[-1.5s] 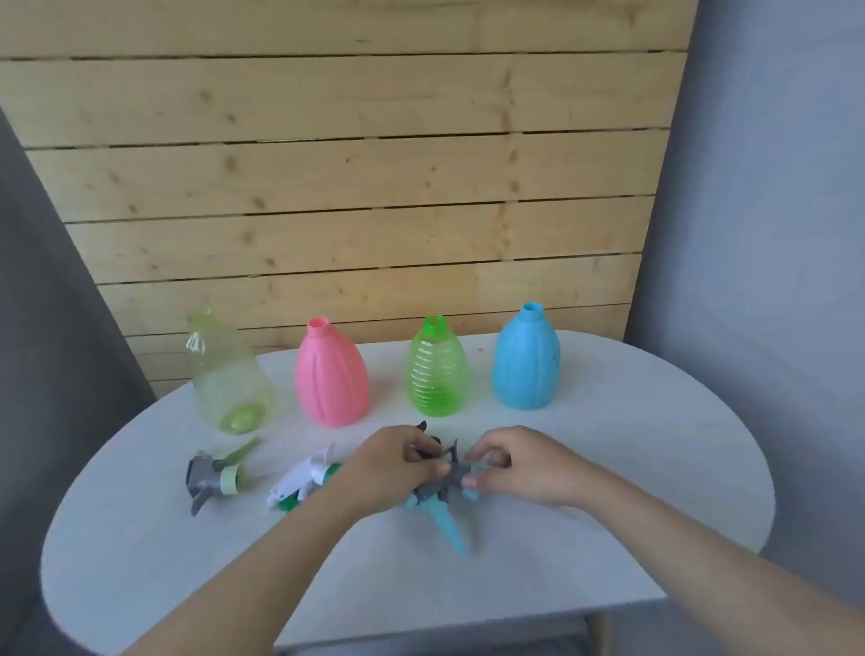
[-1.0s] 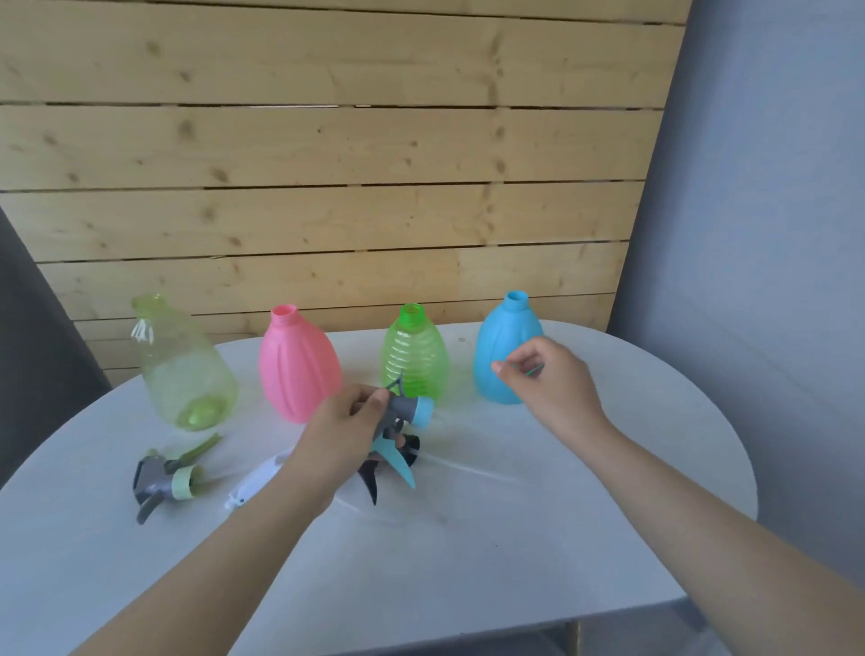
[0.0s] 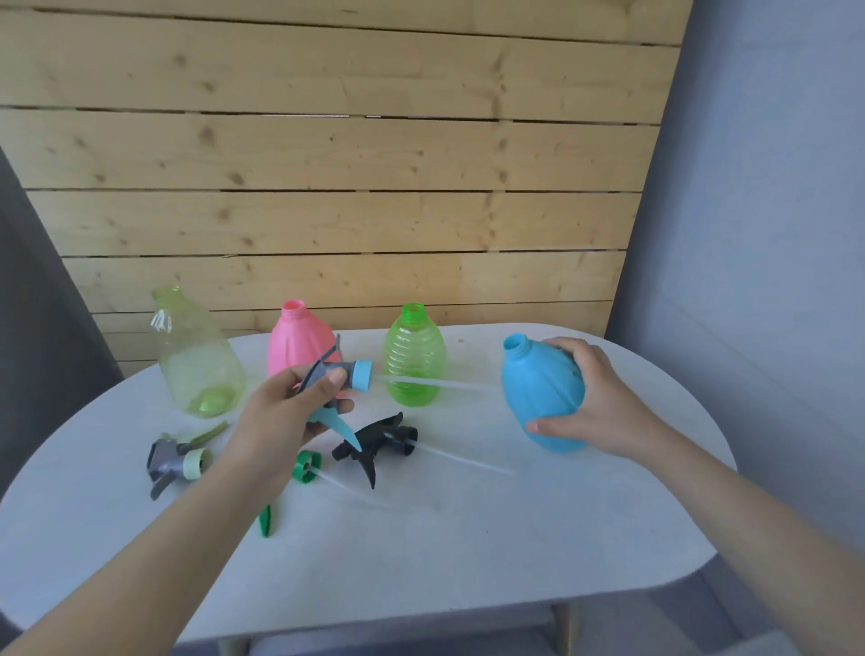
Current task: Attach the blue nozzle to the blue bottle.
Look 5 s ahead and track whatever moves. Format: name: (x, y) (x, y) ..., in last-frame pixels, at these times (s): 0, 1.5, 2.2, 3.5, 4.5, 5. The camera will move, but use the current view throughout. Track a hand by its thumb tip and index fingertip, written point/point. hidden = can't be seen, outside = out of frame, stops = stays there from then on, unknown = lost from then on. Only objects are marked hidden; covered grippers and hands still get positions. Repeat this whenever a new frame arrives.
blue and grey spray nozzle: (326, 385) (375, 456) (351, 444) (342, 446) stops
blue bottle: (543, 391) (503, 480) (474, 414) (459, 420) stops
left hand: (336, 371)/(342, 370) (435, 452)/(424, 428) (406, 435)/(392, 411) (396, 444)/(379, 420) (389, 445)/(386, 425) (391, 455)/(384, 422)
right hand: (526, 426)/(542, 344) (491, 497)/(453, 414) (514, 363)/(484, 391) (486, 391)/(463, 385) (501, 388)/(467, 406) (493, 390)/(474, 412)

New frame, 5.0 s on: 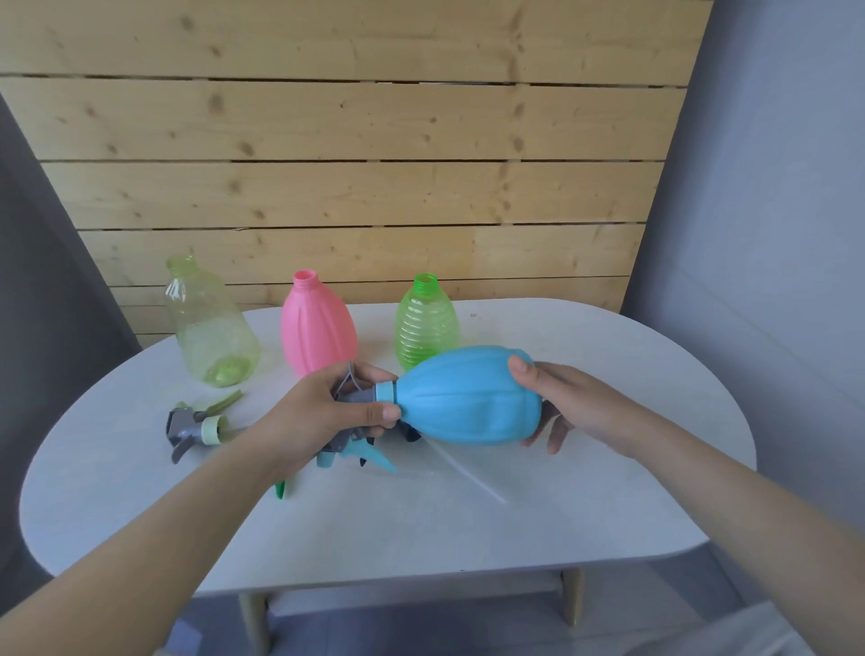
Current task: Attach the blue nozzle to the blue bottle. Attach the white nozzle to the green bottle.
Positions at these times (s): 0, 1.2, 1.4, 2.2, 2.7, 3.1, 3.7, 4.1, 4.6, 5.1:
blue and grey spray nozzle: (351, 410) (353, 409) (349, 407) (349, 405) (345, 395) (347, 389) (397, 371) (509, 240) (528, 248) (522, 246)
blue bottle: (470, 395) (470, 399) (463, 392) (466, 392) (466, 384) (468, 385) (502, 414) (536, 344) (531, 331) (524, 326)
left hand: (403, 422)/(396, 390) (397, 410)/(391, 395) (397, 401)/(382, 393) (398, 405)/(386, 393) (392, 398)/(383, 382) (394, 393)/(388, 374) (433, 383)/(430, 356) (447, 355)/(446, 342) (448, 369)/(457, 370) (445, 364)/(458, 364)
right hand: (506, 359)/(486, 383) (506, 366)/(482, 375) (490, 428)/(493, 330) (491, 399)/(489, 349) (497, 372)/(483, 359) (495, 366)/(480, 362) (486, 438)/(480, 362) (518, 338)/(552, 303) (515, 332)/(548, 294) (510, 330)/(548, 295)

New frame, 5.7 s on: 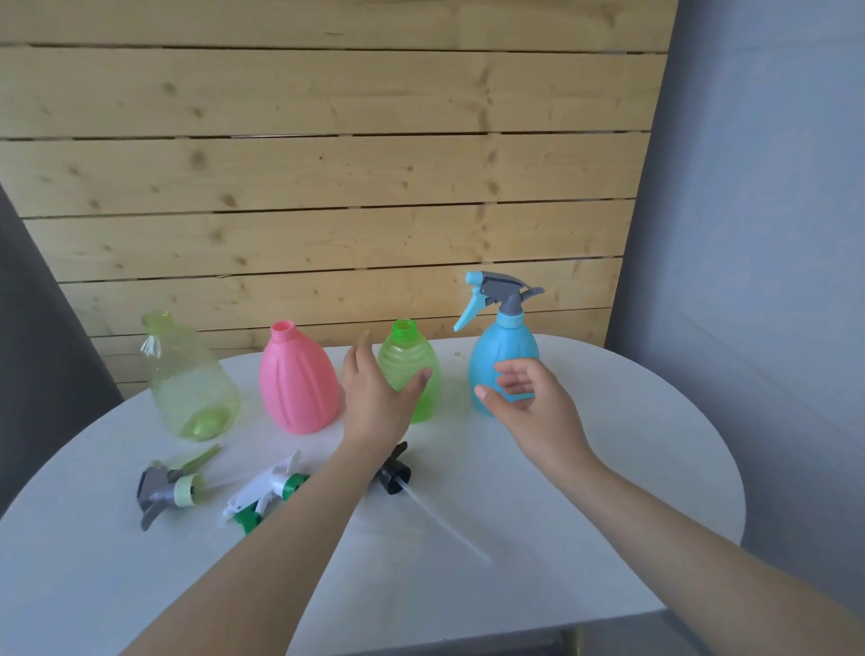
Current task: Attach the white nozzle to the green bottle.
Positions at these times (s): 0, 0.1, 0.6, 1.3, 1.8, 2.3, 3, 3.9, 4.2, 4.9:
ribbed green bottle: (408, 365) (409, 366) (441, 405) (496, 438) (514, 432) (513, 460) (478, 458) (494, 434) (485, 437) (440, 457)
black spray nozzle: (391, 471) (391, 471) (391, 471) (377, 465) (369, 416) (277, 427) (287, 438) (309, 482) (360, 493) (318, 505)
left hand: (427, 369)/(369, 332) (432, 368)/(371, 332) (444, 389)/(430, 370) (403, 471)/(393, 455) (399, 427)/(383, 367) (320, 421)/(289, 383) (338, 432)/(307, 388) (363, 472)/(331, 471) (407, 481)/(386, 470) (311, 486)/(301, 438)
right hand: (477, 387)/(493, 367) (473, 386)/(488, 369) (442, 429)/(459, 355) (480, 450)/(494, 382) (502, 447)/(510, 373) (516, 494)/(494, 404) (488, 497)/(464, 403) (490, 467)/(488, 374) (480, 473)/(481, 379) (442, 494)/(435, 397)

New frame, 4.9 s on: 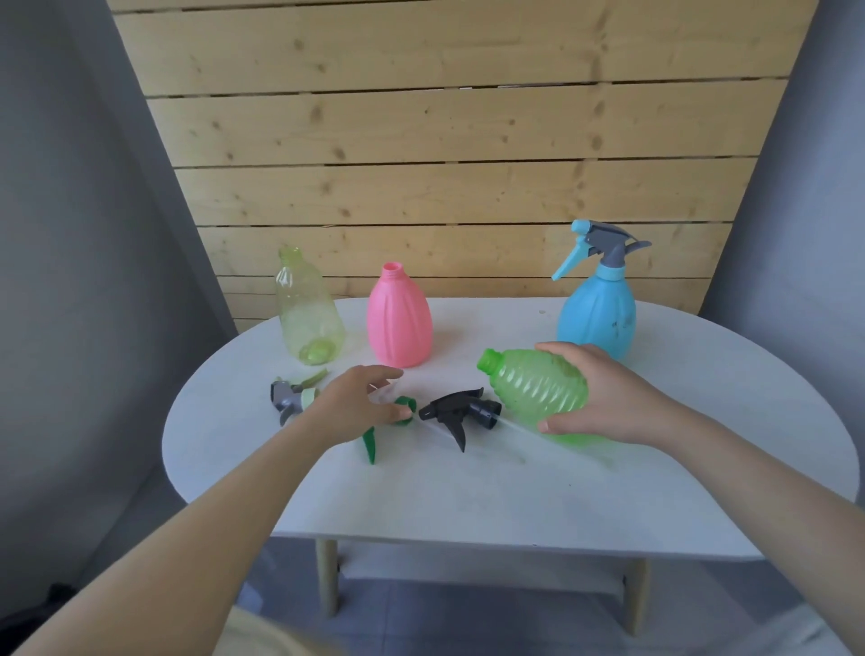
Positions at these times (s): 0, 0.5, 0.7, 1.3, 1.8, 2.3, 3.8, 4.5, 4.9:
ribbed green bottle: (538, 390) (533, 398) (535, 401) (523, 395) (518, 387) (551, 413) (518, 372) (510, 381) (518, 387)
white and green spray nozzle: (383, 403) (342, 374) (312, 354) (328, 355) (416, 373) (446, 393) (420, 384) (411, 385) (419, 391)
left hand: (412, 408)/(401, 369) (374, 387)/(363, 337) (349, 360)/(335, 309) (373, 361)/(358, 307) (459, 378)/(449, 337) (479, 409)/(485, 358) (450, 388)/(449, 345) (446, 392)/(441, 344) (452, 398)/(448, 349)
right hand: (535, 425)/(531, 340) (537, 439)/(517, 351) (540, 443)/(517, 355) (529, 440)/(505, 348) (519, 433)/(513, 346) (546, 407)/(522, 358) (559, 385)/(533, 325) (539, 388)/(525, 336) (556, 353)/(531, 366)

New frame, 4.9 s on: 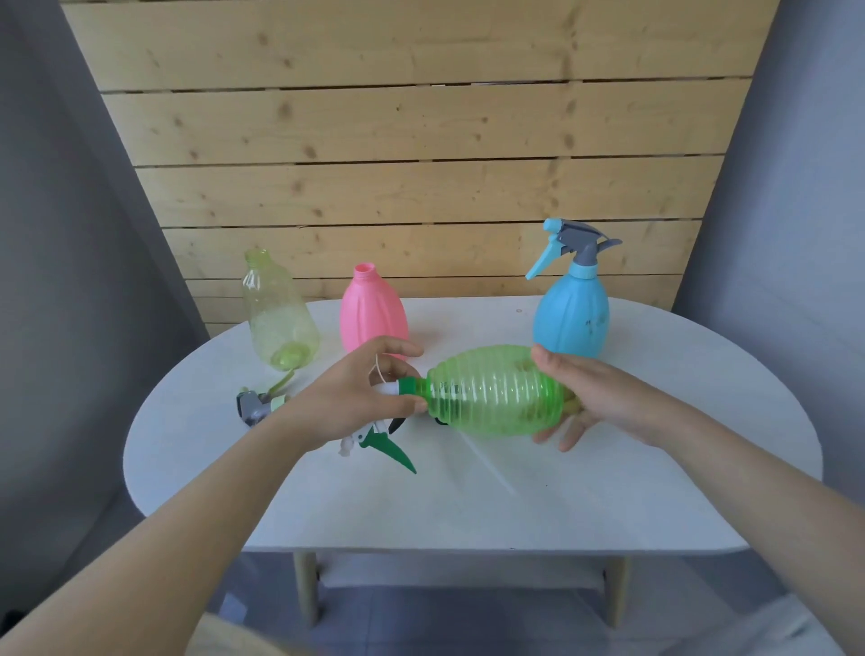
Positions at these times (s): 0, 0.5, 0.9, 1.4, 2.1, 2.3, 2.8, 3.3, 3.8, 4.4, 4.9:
ribbed green bottle: (493, 390) (499, 391) (509, 393) (492, 389) (491, 378) (498, 392) (497, 392) (488, 392) (486, 397) (475, 326) (473, 329)
white and green spray nozzle: (380, 402) (385, 404) (393, 405) (379, 393) (382, 392) (387, 400) (385, 398) (378, 398) (388, 355) (434, 235) (461, 247)
left hand: (427, 403)/(422, 352) (429, 406)/(430, 353) (436, 408)/(434, 350) (429, 397)/(419, 334) (427, 400)/(413, 370) (432, 416)/(421, 379) (432, 412)/(417, 377) (426, 408)/(410, 379) (430, 389)/(432, 299) (436, 299)/(409, 285) (454, 313)/(455, 288)
right hand: (529, 354)/(507, 366) (532, 358)/(505, 364) (534, 345)/(509, 376) (521, 362)/(501, 363) (516, 405)/(504, 338) (528, 361)/(507, 377) (517, 352)/(498, 371) (498, 378)/(494, 365) (487, 430)/(478, 357) (459, 342)/(488, 310) (461, 347)/(480, 308)

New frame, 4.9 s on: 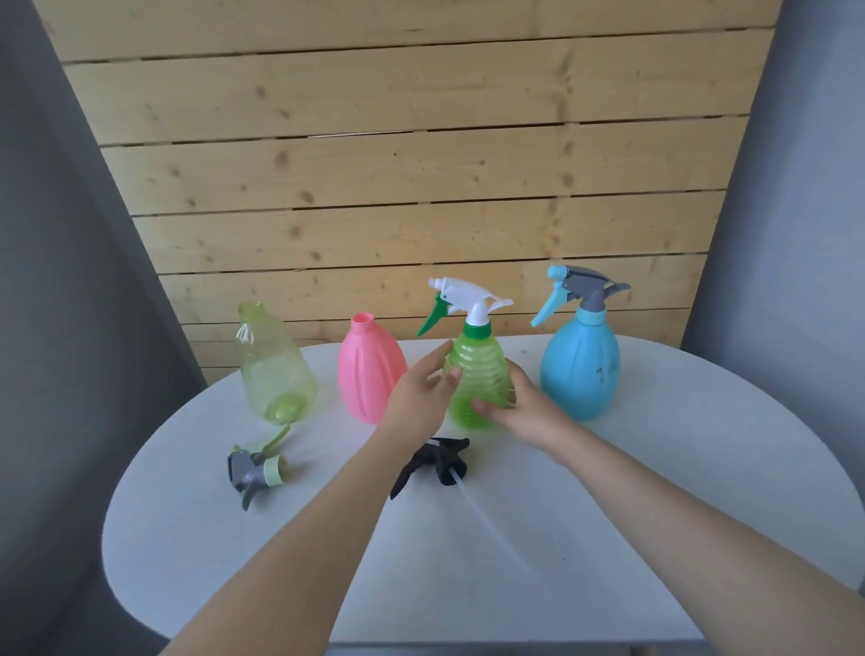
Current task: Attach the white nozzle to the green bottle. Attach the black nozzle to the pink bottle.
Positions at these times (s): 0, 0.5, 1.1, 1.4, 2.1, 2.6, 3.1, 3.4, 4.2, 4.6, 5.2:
black spray nozzle: (435, 457) (435, 457) (416, 489) (401, 502) (505, 461) (223, 482) (149, 486) (145, 499) (301, 475) (338, 460) (375, 498)
pink bottle: (369, 369) (369, 369) (369, 369) (369, 369) (369, 369) (369, 369) (356, 371) (340, 377) (567, 444) (576, 433) (523, 474)
left hand: (457, 364)/(457, 336) (442, 382)/(440, 376) (456, 477)/(419, 471) (454, 495)/(426, 471) (540, 458)/(523, 412) (332, 448)/(313, 411) (294, 457)/(272, 414) (294, 467)/(278, 426) (367, 434)/(355, 406) (376, 424)/(368, 393) (428, 460)/(417, 419)
right hand: (465, 399)/(484, 355) (479, 411)/(515, 381) (462, 444)/(450, 453) (454, 452)/(446, 464) (543, 417)/(524, 429) (386, 404)/(400, 381) (334, 387)/(391, 341) (328, 390)/(373, 343) (552, 480)/(560, 385) (569, 479)/(569, 381) (526, 527)/(506, 414)

